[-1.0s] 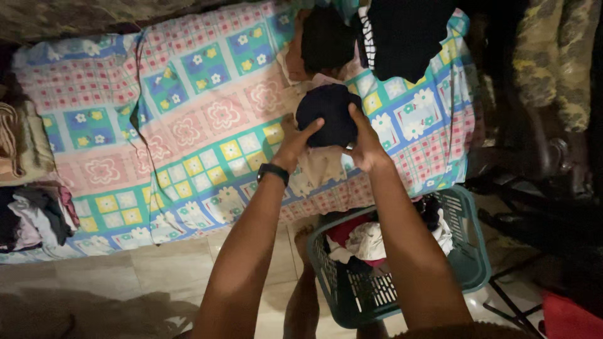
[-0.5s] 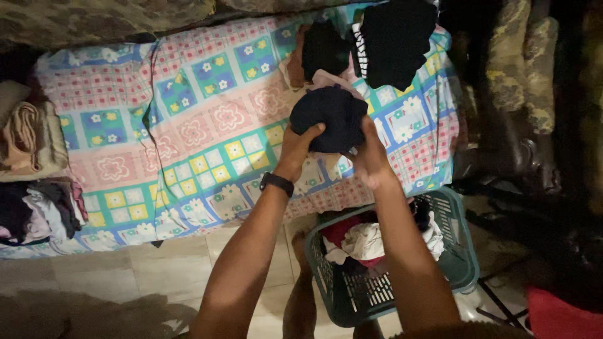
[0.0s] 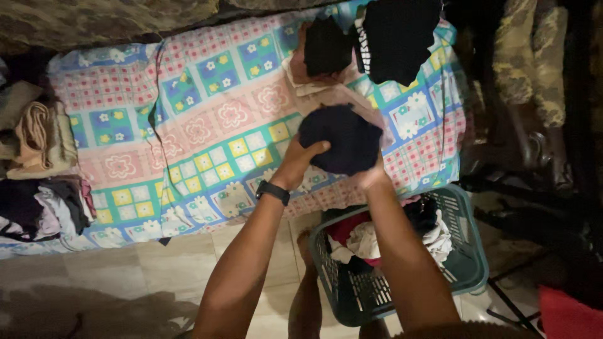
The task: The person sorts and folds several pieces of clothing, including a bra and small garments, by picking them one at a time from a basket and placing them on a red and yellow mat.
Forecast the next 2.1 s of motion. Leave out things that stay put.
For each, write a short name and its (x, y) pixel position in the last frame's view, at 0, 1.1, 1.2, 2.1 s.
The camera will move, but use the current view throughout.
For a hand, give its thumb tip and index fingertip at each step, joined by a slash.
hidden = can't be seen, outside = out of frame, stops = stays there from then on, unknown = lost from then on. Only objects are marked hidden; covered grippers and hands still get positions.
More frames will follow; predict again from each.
bundle of folded navy and pale pink garments: (341, 137) (323, 122) (329, 115) (331, 100)
left hand: (327, 143)/(323, 123) (326, 128)/(294, 117) (330, 121)/(299, 106) (322, 101)/(299, 83)
right hand: (367, 134)/(346, 129) (328, 120)/(347, 112) (337, 110)/(350, 105) (354, 93)/(364, 82)

